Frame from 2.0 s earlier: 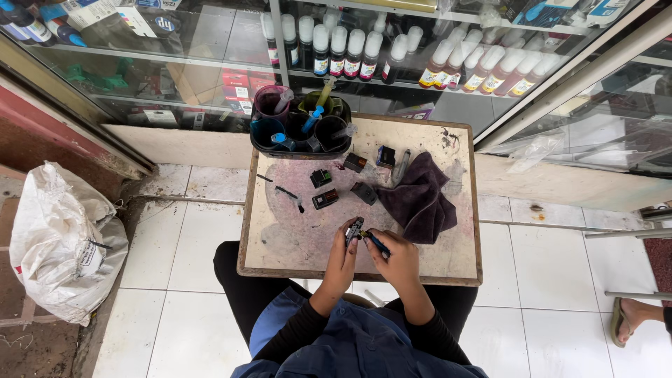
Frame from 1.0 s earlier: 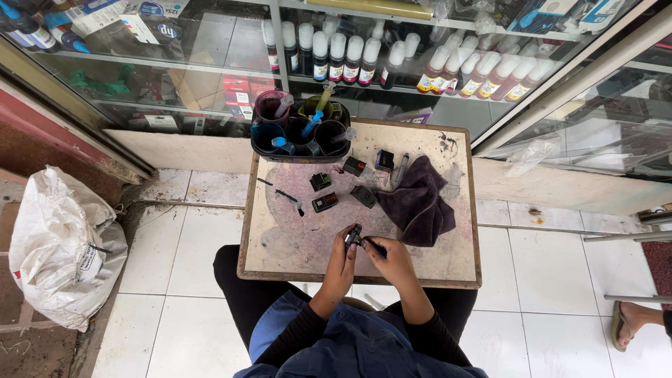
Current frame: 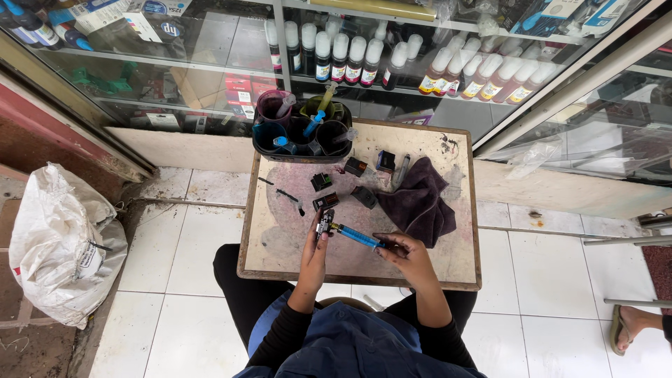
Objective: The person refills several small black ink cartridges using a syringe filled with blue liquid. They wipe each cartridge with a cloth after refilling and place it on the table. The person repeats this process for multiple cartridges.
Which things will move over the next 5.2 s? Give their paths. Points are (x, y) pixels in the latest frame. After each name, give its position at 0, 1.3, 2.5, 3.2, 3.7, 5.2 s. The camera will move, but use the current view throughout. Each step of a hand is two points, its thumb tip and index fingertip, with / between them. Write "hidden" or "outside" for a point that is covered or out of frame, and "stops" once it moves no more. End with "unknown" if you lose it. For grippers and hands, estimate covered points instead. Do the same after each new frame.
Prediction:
black ink cartridge: (326, 223) (328, 226) (328, 225) (327, 224) (328, 224) (350, 238)
blue syringe with yellow tip: (362, 238) (368, 237) (368, 237) (368, 235) (368, 236) (371, 248)
left hand: (321, 234)/(317, 210) (327, 235)/(308, 209) (326, 235)/(309, 209) (326, 233)/(310, 208) (326, 233)/(312, 209) (355, 242)/(357, 224)

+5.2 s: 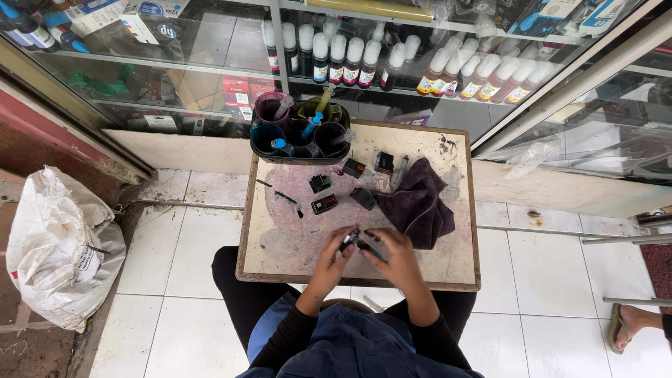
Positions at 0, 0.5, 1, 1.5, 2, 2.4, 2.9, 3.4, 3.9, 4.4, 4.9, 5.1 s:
black ink cartridge: (349, 239) (353, 244) (325, 224) (334, 232) (326, 236) (326, 238) (320, 233) (325, 235) (330, 240) (331, 238) (336, 242) (337, 243)
blue syringe with yellow tip: (371, 250) (370, 253) (371, 271) (378, 211) (354, 143) (343, 137) (377, 176) (369, 243) (360, 249) (366, 250) (357, 250) (355, 251)
left hand: (354, 244)/(357, 226) (353, 247)/(363, 231) (322, 231)/(330, 214) (332, 236)/(336, 222) (326, 238)/(329, 224) (325, 239)/(330, 226) (308, 233)/(314, 216) (311, 234)/(323, 217) (325, 238)/(334, 223) (333, 240)/(333, 223) (328, 240)/(340, 225) (329, 240)/(340, 224)
right hand: (362, 250)/(367, 233) (358, 249)/(358, 252) (362, 245)/(359, 261) (380, 206)/(376, 198) (370, 145)/(356, 136) (355, 131)/(353, 131) (389, 185)/(385, 170) (367, 248)/(362, 242) (359, 254)/(356, 243) (360, 250)/(357, 240) (351, 252)/(350, 244) (348, 253)/(348, 245)

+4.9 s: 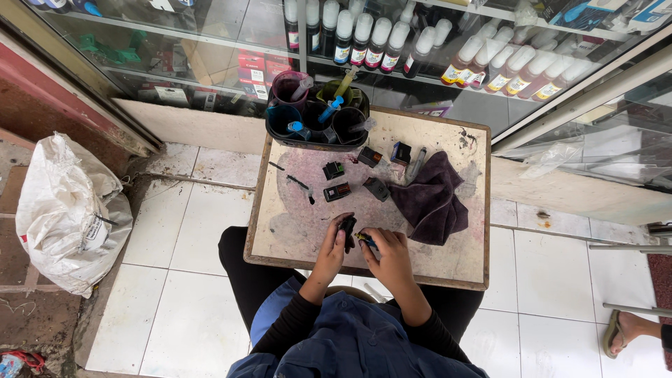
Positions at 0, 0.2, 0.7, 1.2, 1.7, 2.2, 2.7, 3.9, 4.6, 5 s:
black ink cartridge: (346, 231) (348, 231) (349, 230) (349, 227) (350, 226) (349, 227) (347, 226) (334, 221) stops
left hand: (339, 228)/(351, 214) (340, 228)/(352, 213) (341, 229)/(351, 214) (348, 230)/(355, 215) (347, 230)/(353, 214) (348, 232)/(355, 217) (346, 229)/(352, 214) (330, 223)/(339, 208) stops
right hand: (361, 242)/(360, 233) (358, 243)/(358, 235) (358, 241)/(359, 234) (360, 242)/(361, 236) (360, 244)/(359, 236) (359, 246)/(358, 235) (356, 245)/(356, 235) (374, 254)/(375, 235) (380, 247)/(383, 233) (380, 253)/(382, 238)

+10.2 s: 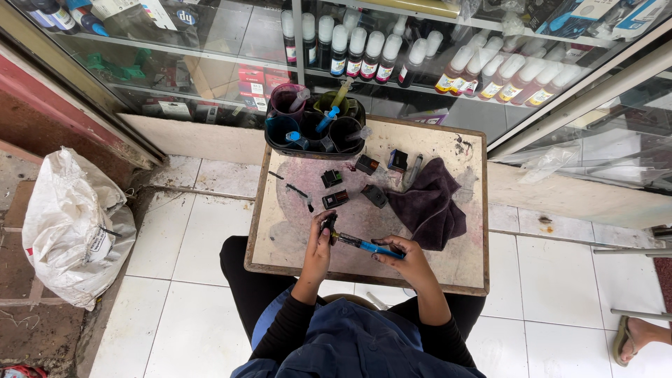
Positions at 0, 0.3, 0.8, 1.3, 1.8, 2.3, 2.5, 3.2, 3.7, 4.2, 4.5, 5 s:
black ink cartridge: (329, 225) (334, 227) (335, 231) (334, 234) (329, 238) (326, 237) (326, 237) (318, 231) (343, 222) (351, 223) stops
blue syringe with yellow tip: (369, 246) (368, 246) (372, 267) (381, 223) (383, 131) (375, 121) (372, 122) (398, 140) (386, 246) (377, 246) stops
left hand: (323, 228)/(332, 213) (333, 231)/(338, 212) (335, 248)/(345, 218) (327, 241)/(340, 222) (321, 242)/(335, 226) (319, 241)/(332, 225) (319, 241)/(333, 226) (298, 226)/(320, 218) (322, 215)/(344, 206) (340, 219)/(357, 208) (343, 220)/(359, 208) (349, 222)/(363, 208)
right hand: (373, 257)/(375, 243) (365, 260)/(372, 228) (361, 255)/(359, 265) (383, 221)/(379, 212) (399, 136)/(381, 123) (393, 104)/(374, 114) (381, 108)/(375, 115) (425, 139)/(412, 140) (382, 255)/(382, 240) (376, 249)/(376, 237) (374, 252)/(375, 238) (370, 246)/(370, 237)

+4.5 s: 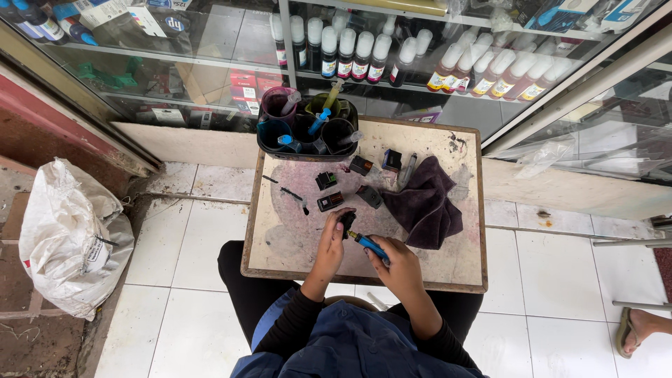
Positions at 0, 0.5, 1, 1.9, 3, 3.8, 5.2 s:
left hand: (336, 221)/(352, 208) (341, 223)/(356, 208) (337, 224)/(354, 209) (321, 226)/(342, 212) (326, 217)/(344, 202) (334, 217)/(350, 203) (339, 219)/(355, 204)
right hand: (368, 252)/(369, 238) (364, 246)/(364, 237) (361, 244)/(360, 236) (353, 249)/(348, 241) (350, 237)/(348, 233) (352, 236)/(349, 234) (349, 241)/(353, 237)

